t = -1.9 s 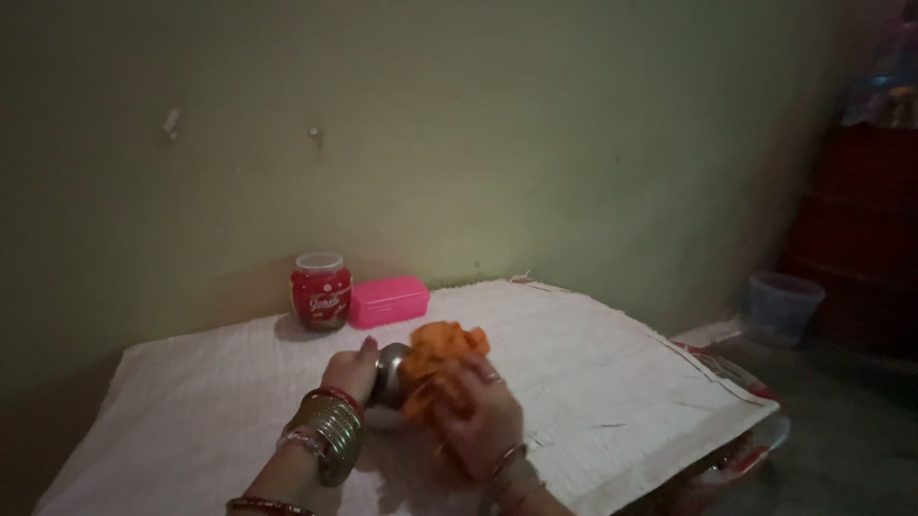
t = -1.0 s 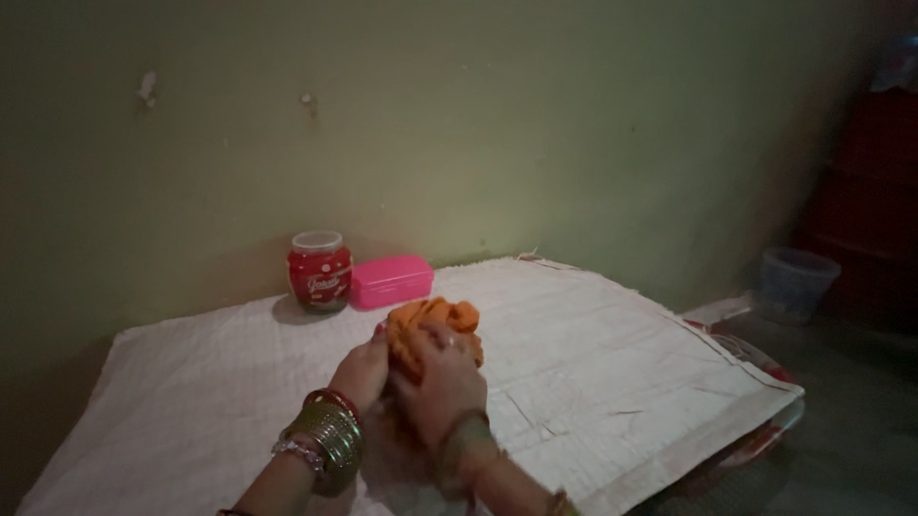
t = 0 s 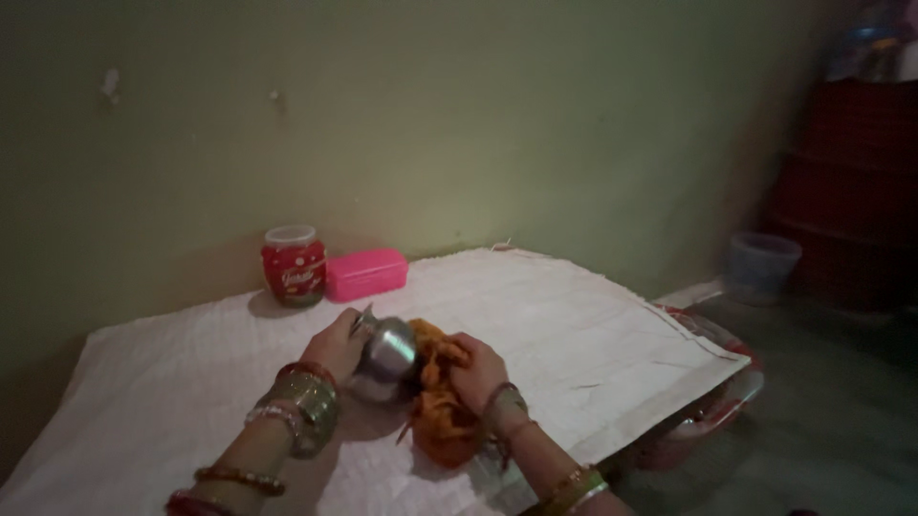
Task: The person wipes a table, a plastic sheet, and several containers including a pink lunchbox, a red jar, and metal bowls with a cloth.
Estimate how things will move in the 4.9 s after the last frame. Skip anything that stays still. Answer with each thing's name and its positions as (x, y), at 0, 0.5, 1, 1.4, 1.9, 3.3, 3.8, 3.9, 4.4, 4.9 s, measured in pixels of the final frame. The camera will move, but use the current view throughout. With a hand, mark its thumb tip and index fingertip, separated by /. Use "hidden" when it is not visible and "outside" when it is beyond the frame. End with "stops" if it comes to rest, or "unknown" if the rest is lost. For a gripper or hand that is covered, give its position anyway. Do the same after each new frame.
round steel pot: (383, 354) (383, 356) (390, 357) (403, 349) (399, 346) (390, 327) (440, 291) (443, 281) (456, 263) (451, 257)
orange cloth: (442, 396) (444, 386) (423, 356) (444, 392) (447, 387) (484, 315) stops
left hand: (367, 329)/(364, 325) (404, 362)/(397, 305) (416, 394)/(420, 313) (407, 389)/(404, 294) (406, 389)/(406, 294) (392, 298)/(372, 303) (410, 285)/(416, 288) (417, 287)/(411, 281) (405, 281)/(394, 255) (408, 281)/(396, 256)
right hand: (452, 358)/(443, 340) (453, 352)/(455, 324) (424, 334)/(410, 312) (442, 350)/(440, 339) (441, 371)/(438, 350) (398, 384)/(423, 302) (423, 332)/(477, 256) (431, 321)/(480, 249) (445, 287)/(476, 233) (435, 267)/(475, 231)

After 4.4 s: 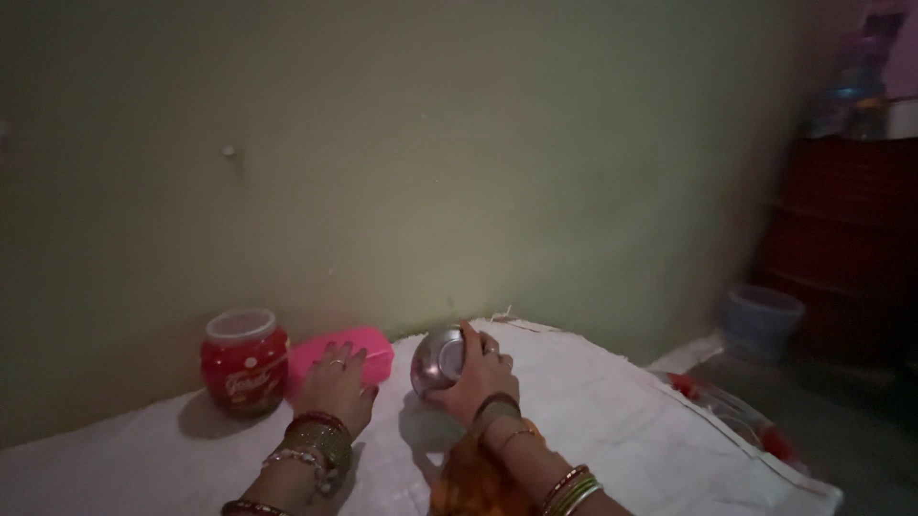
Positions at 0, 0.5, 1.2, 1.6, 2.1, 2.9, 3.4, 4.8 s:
round steel pot: (440, 364) (435, 354) (433, 350) (411, 335) stops
left hand: (373, 388)/(359, 351) (376, 387)/(361, 351) (368, 378)/(359, 348) (367, 376)/(359, 346) (367, 373)/(355, 343) (441, 375)/(434, 340) (616, 434)/(610, 393) outside
right hand: (426, 401)/(466, 323) (412, 367)/(464, 317) (430, 362)/(458, 353) (409, 383)/(438, 337) (399, 384)/(421, 343) (463, 348)/(471, 332) (640, 431)/(647, 408) outside

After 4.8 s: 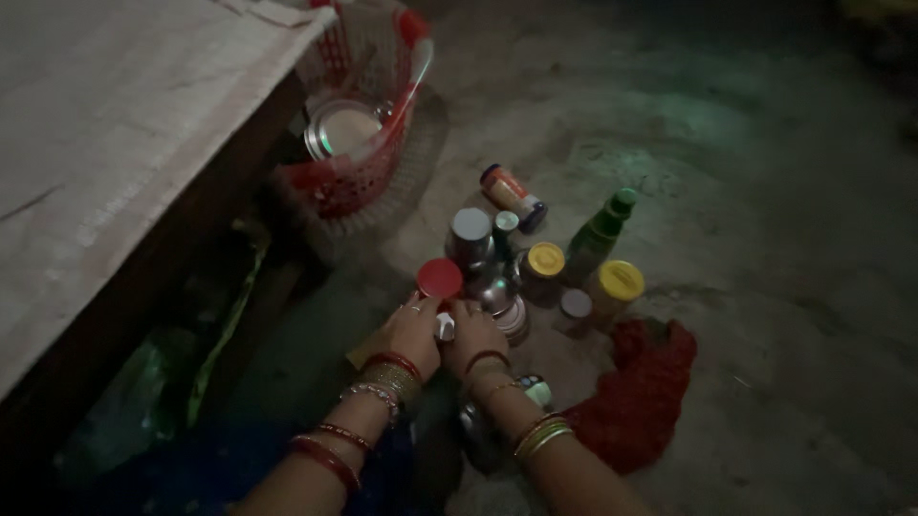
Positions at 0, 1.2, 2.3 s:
steel tumbler: (446, 327) (469, 161) outside
left hand: (426, 338)/(437, 307) (403, 193)/(401, 138) outside
right hand: (440, 337)/(450, 307) (452, 186)/(492, 114) outside

